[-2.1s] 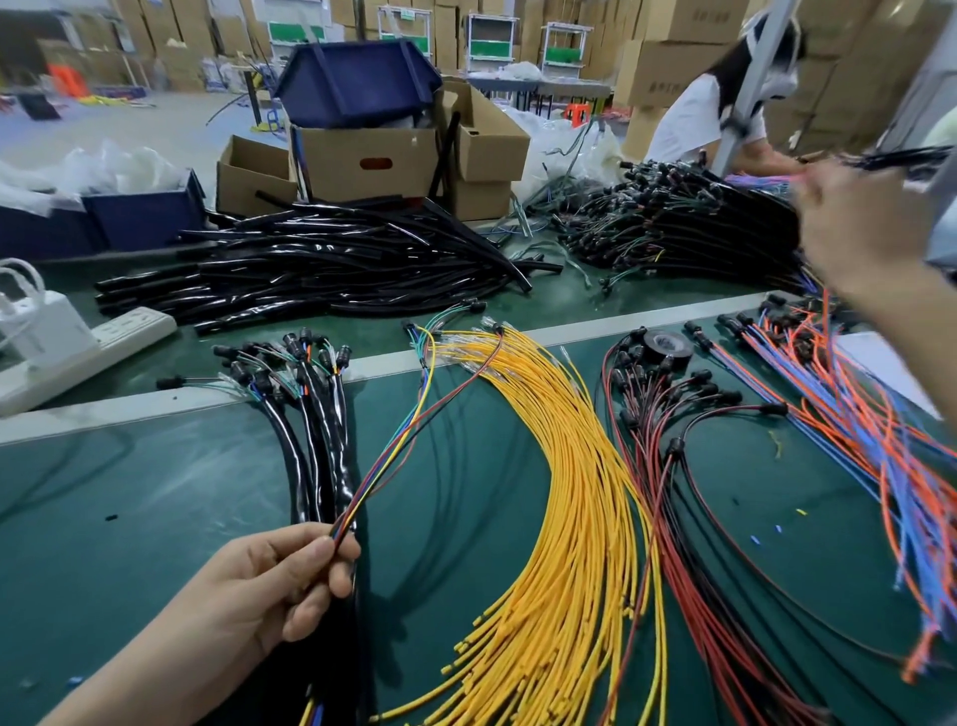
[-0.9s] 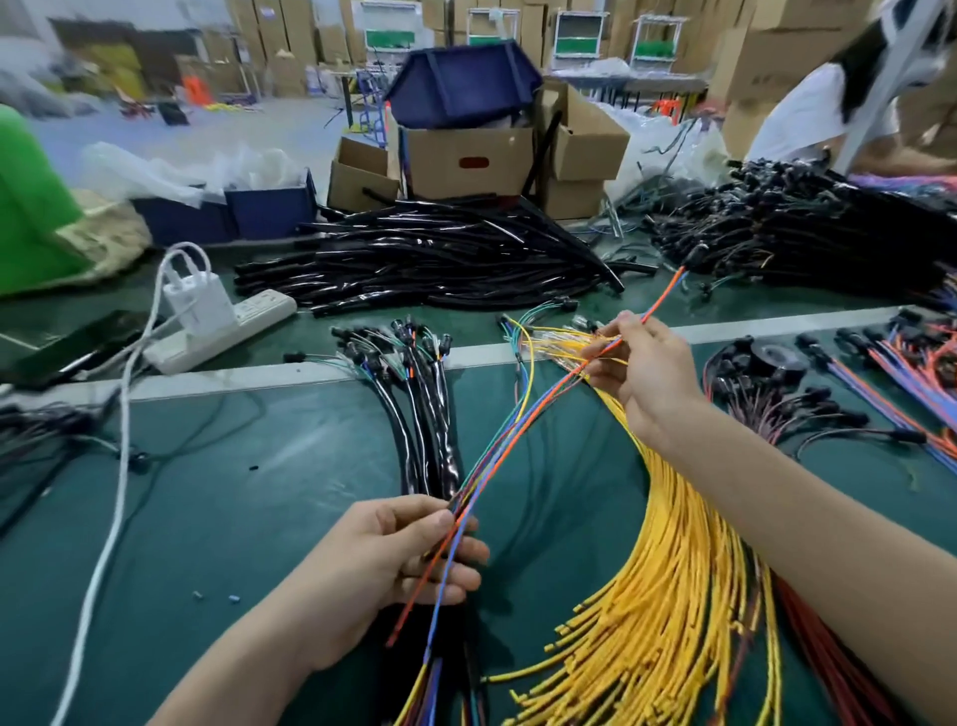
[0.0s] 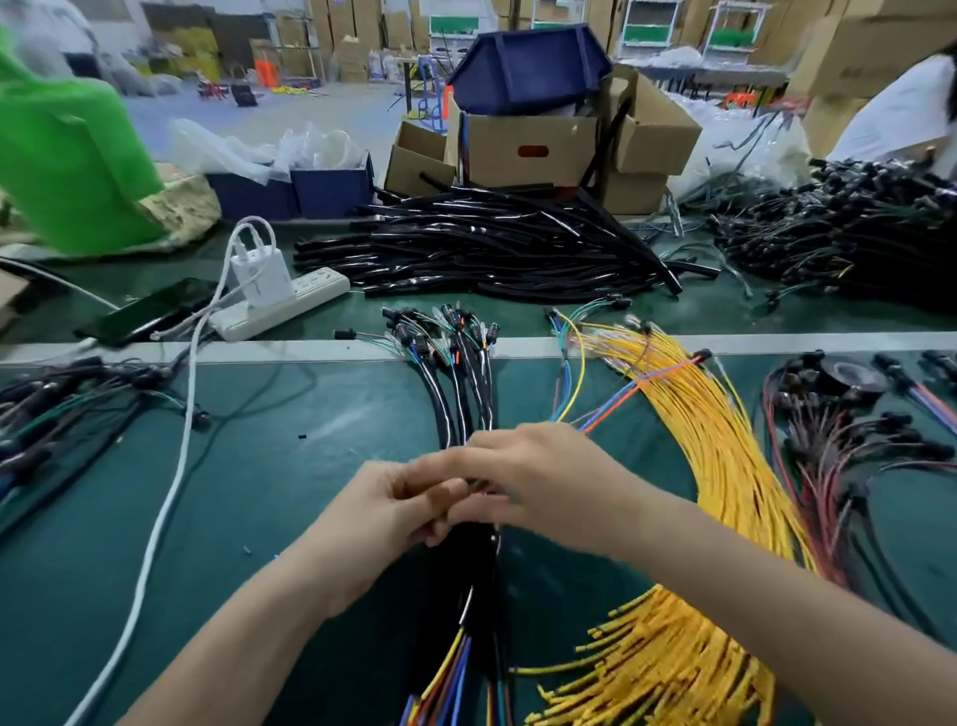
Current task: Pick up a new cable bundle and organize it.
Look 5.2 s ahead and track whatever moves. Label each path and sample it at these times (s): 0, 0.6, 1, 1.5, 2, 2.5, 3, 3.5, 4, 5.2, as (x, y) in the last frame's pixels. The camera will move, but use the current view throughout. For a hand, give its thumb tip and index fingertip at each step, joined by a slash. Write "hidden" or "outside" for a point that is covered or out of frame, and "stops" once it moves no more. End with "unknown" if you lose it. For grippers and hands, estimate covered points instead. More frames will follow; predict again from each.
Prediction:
multicolored wire bundle: (553, 427) (558, 419) (559, 421) (544, 421) (545, 429) (581, 433) (581, 427) (585, 424) (594, 415) (590, 417)
orange and blue cable: (598, 416) (599, 417) (598, 429) (584, 421) (583, 429) (620, 432) (617, 426) stops
black sleeve: hidden hidden hidden hidden hidden (473, 283) (474, 286) (473, 259) (316, 357) (312, 474)
left hand: (465, 482)/(481, 505) (393, 427)/(417, 415) (400, 435)/(439, 420) (419, 473)/(427, 457) (421, 479)/(417, 464) (361, 294)/(388, 278) (376, 302)/(380, 287) (375, 226)/(368, 224) (416, 297)/(428, 269) (452, 440)/(456, 424)
right hand: (443, 508)/(410, 460) (466, 436)/(455, 407) (462, 442)/(450, 418) (453, 452)/(434, 430) (445, 463)/(421, 437) (475, 452)/(465, 433) (474, 462)/(469, 434) (478, 458)/(471, 431) (486, 435)/(473, 419) (478, 451)/(464, 440)

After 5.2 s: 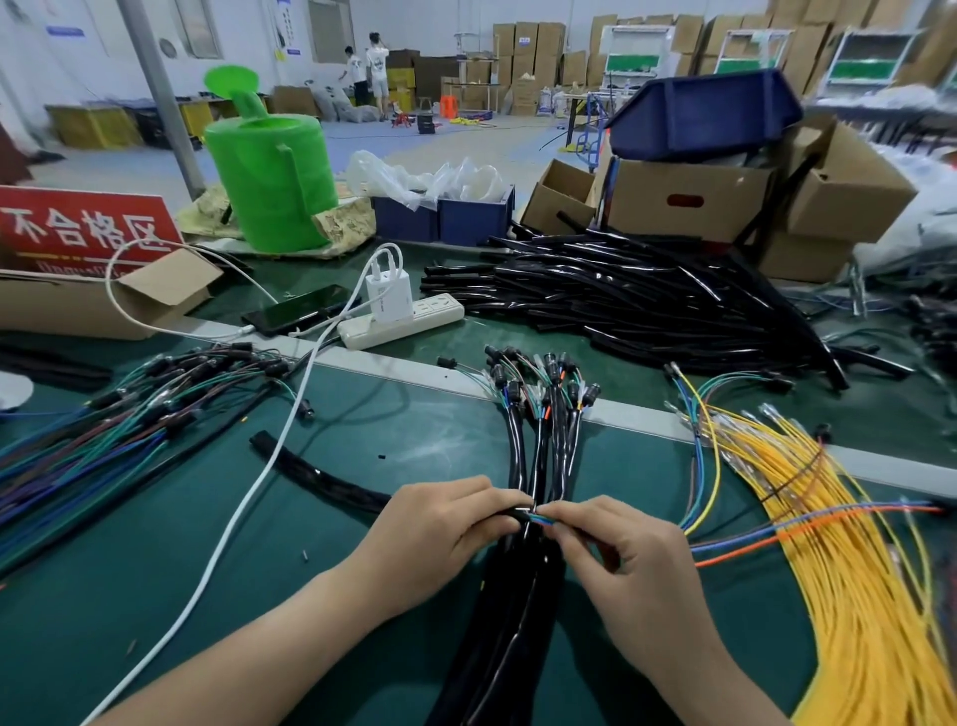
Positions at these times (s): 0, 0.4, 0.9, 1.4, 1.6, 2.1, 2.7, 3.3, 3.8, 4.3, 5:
multicolored wire bundle: (688, 536) (689, 540) (693, 542) (689, 547) (686, 541) (693, 534) (698, 540) (698, 540) (701, 543) (705, 547) (706, 553)
orange and blue cable: (725, 551) (727, 556) (732, 555) (729, 557) (730, 551) (736, 545) (735, 554) (734, 553) (735, 556) (739, 562) (743, 569)
black sleeve: (381, 503) (382, 505) (384, 505) (385, 510) (391, 506) (392, 505) (381, 518) stops
left hand: (519, 513)/(530, 493) (524, 523)/(531, 503) (523, 512)/(528, 495) (522, 519)/(539, 495) (531, 543)/(547, 493) (532, 534)/(547, 504) (525, 546)/(554, 507) (520, 534)/(541, 516) (537, 534)/(538, 515) (531, 526)/(541, 514) (522, 566)/(533, 547)
right hand: (546, 531)/(533, 515) (551, 530)/(536, 525) (555, 522)/(537, 508) (558, 531)/(547, 534) (550, 540)/(542, 537) (544, 537)/(548, 532) (548, 538)/(556, 542) (549, 542)/(535, 523) (546, 539)/(541, 537) (549, 546)/(561, 548) (543, 577)/(545, 573)

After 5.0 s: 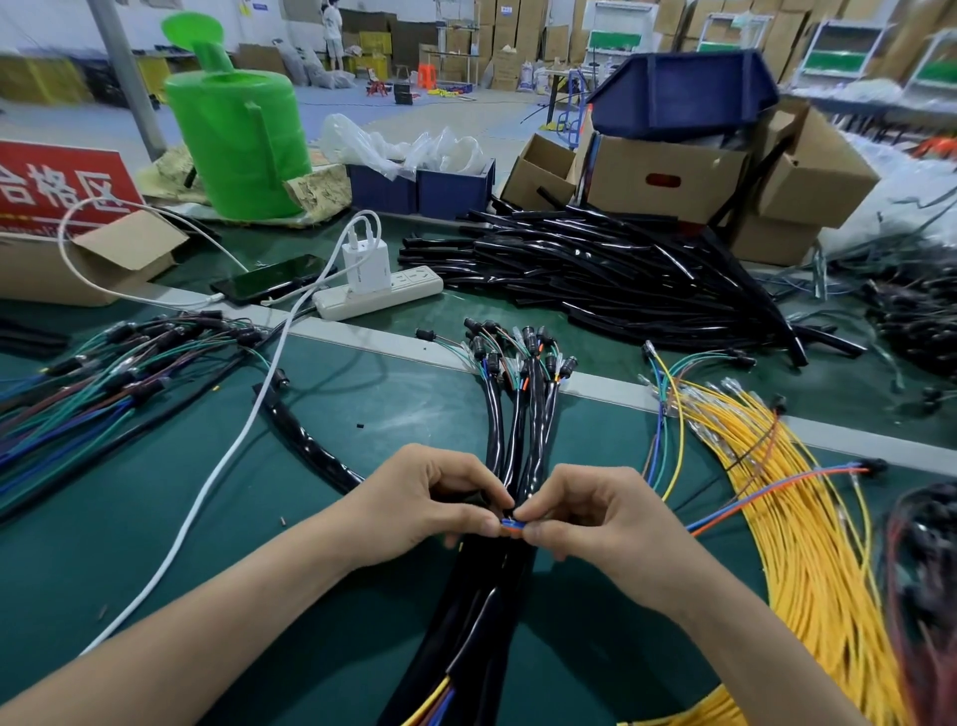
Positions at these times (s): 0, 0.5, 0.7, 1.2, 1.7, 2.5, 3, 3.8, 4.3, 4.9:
multicolored wire bundle: (673, 509) (682, 508) (680, 508) (675, 511) (679, 518) (687, 521) (677, 521) (672, 519) (659, 524) (664, 521)
black sleeve: (359, 486) (351, 488) (353, 489) (358, 491) (362, 490) (373, 493) (372, 491) (370, 501) (367, 506) (361, 507)
left hand: (499, 527)/(510, 508) (497, 488)/(513, 486) (499, 501)/(511, 499) (513, 517)/(521, 488) (509, 503)/(536, 478) (516, 516)/(532, 490) (515, 526)/(520, 500) (526, 522)/(523, 501) (528, 517)/(520, 507) (521, 515)/(511, 505)
right hand: (519, 536)/(522, 531) (526, 511)/(533, 507) (526, 511)/(531, 512) (520, 508)/(523, 503) (522, 510)/(525, 512) (539, 518)/(542, 525) (528, 515)/(532, 516) (528, 513)/(522, 498) (544, 522)/(531, 514) (519, 532)/(525, 511)

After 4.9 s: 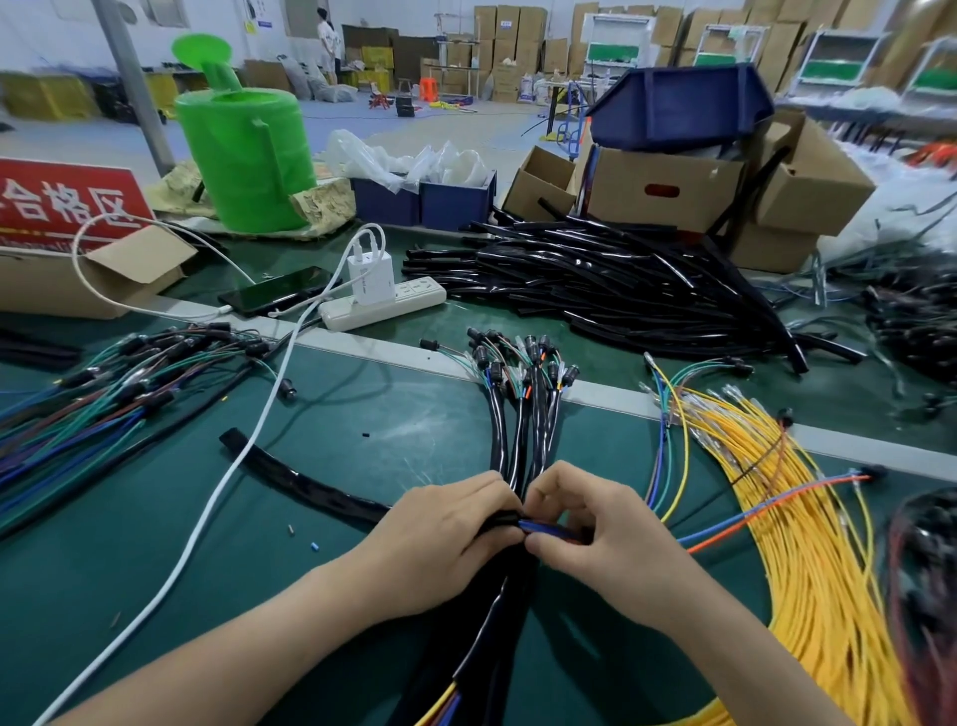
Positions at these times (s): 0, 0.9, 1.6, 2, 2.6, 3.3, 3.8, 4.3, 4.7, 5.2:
multicolored wire bundle: (665, 527) (664, 521) (641, 520) (661, 494) (658, 448) (557, 367) (564, 285) (602, 370) (592, 402) (580, 445)
orange and blue cable: (700, 539) (691, 538) (685, 541) (696, 513) (699, 484) (563, 363) (558, 276) (576, 342) (592, 402) (580, 445)
black sleeve: (368, 515) (366, 510) (368, 521) (355, 511) (377, 438) (372, 366) (378, 328) (460, 386) (418, 412) (402, 468)
left hand: (525, 522)/(514, 512) (512, 513)/(514, 508) (520, 507)/(529, 509) (512, 494)/(513, 508) (564, 462)/(533, 431) (476, 355)/(430, 367) (486, 294)/(441, 326) (549, 407)/(505, 398) (473, 394)/(418, 446) (499, 479)/(464, 483)
right hand: (523, 539)/(528, 518) (523, 510)/(523, 517) (533, 527)/(529, 519) (534, 501)/(571, 518) (562, 402)/(524, 414) (536, 359)/(568, 414) (568, 217)/(628, 318) (519, 265)/(608, 390) (618, 327)/(638, 435) (577, 368)/(593, 466)

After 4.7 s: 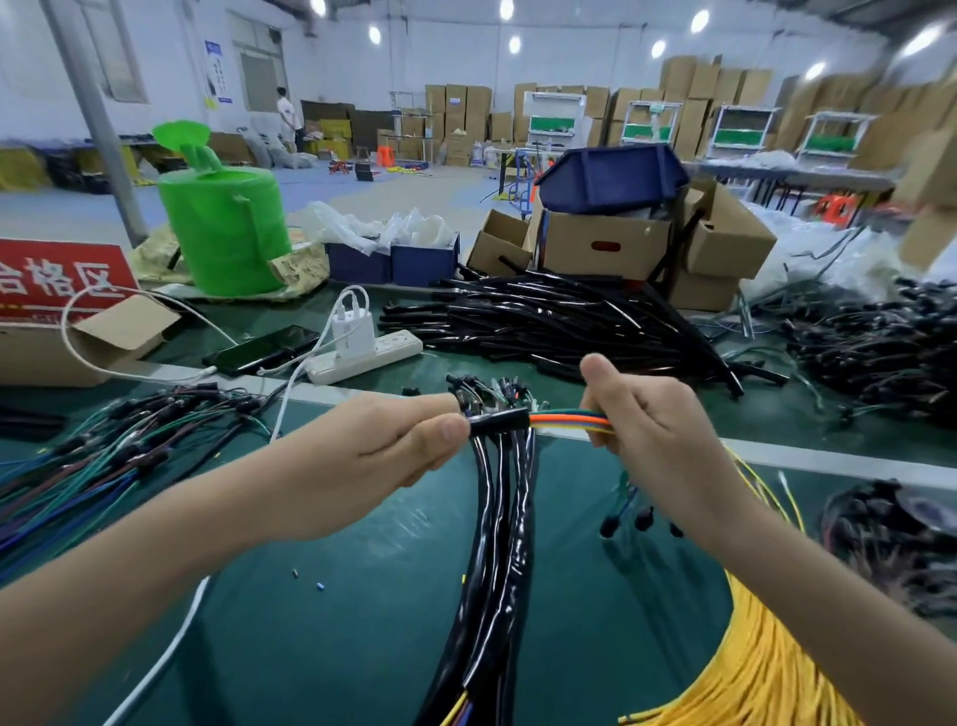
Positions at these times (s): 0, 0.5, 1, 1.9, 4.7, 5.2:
multicolored wire bundle: (568, 421) (563, 453) (629, 454) (586, 489) (508, 510) (508, 510)
orange and blue cable: (568, 421) (562, 455) (766, 427) (586, 491) hidden hidden
black sleeve: (434, 434) (427, 476) (487, 483) (442, 501) (490, 555) (490, 555)
left hand: (478, 416)/(433, 463) (505, 479)/(474, 490) (528, 521)/(497, 500) (527, 506)/(475, 515) (270, 528)/(281, 528) (126, 492)/(120, 469)
right hand: (583, 359)/(607, 446) (555, 391)/(574, 475) (544, 430)/(613, 467) (569, 539)/(635, 508) unknown

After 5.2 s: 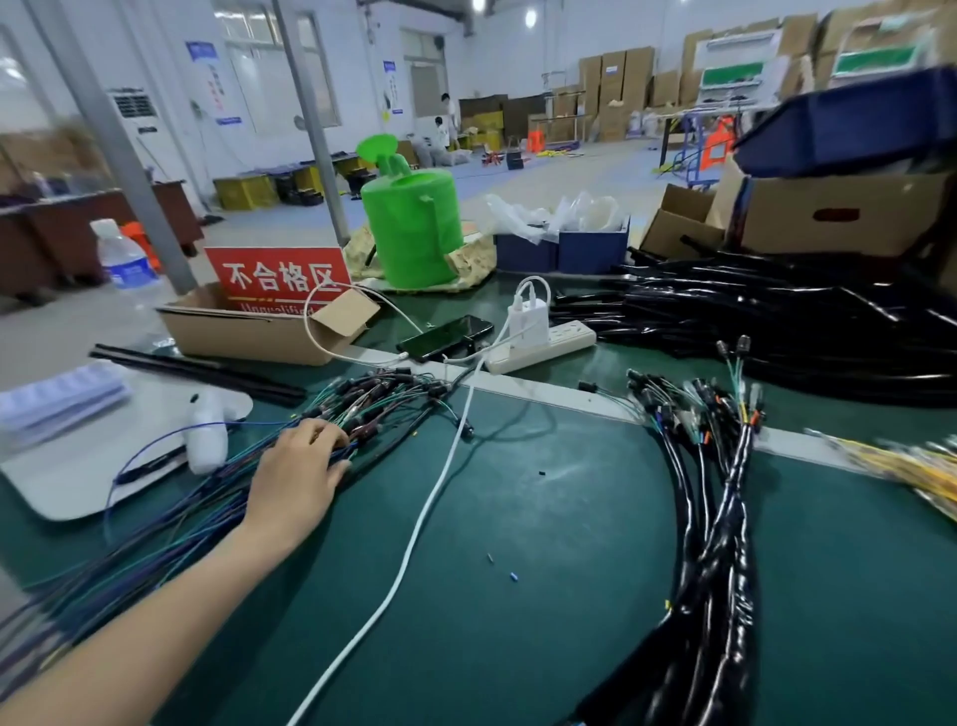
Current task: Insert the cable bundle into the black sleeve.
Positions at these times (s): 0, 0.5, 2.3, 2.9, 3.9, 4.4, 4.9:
blue, green and brown cable bundle: (254, 479) (260, 480) (861, 601) (877, 498) (776, 474) (744, 472) (735, 477)
left hand: (345, 463)/(341, 443) (328, 470)/(324, 460) (711, 585)/(713, 606) (624, 559)/(674, 527) (708, 539)/(729, 569) (684, 514)/(699, 549) (695, 529)/(713, 546)

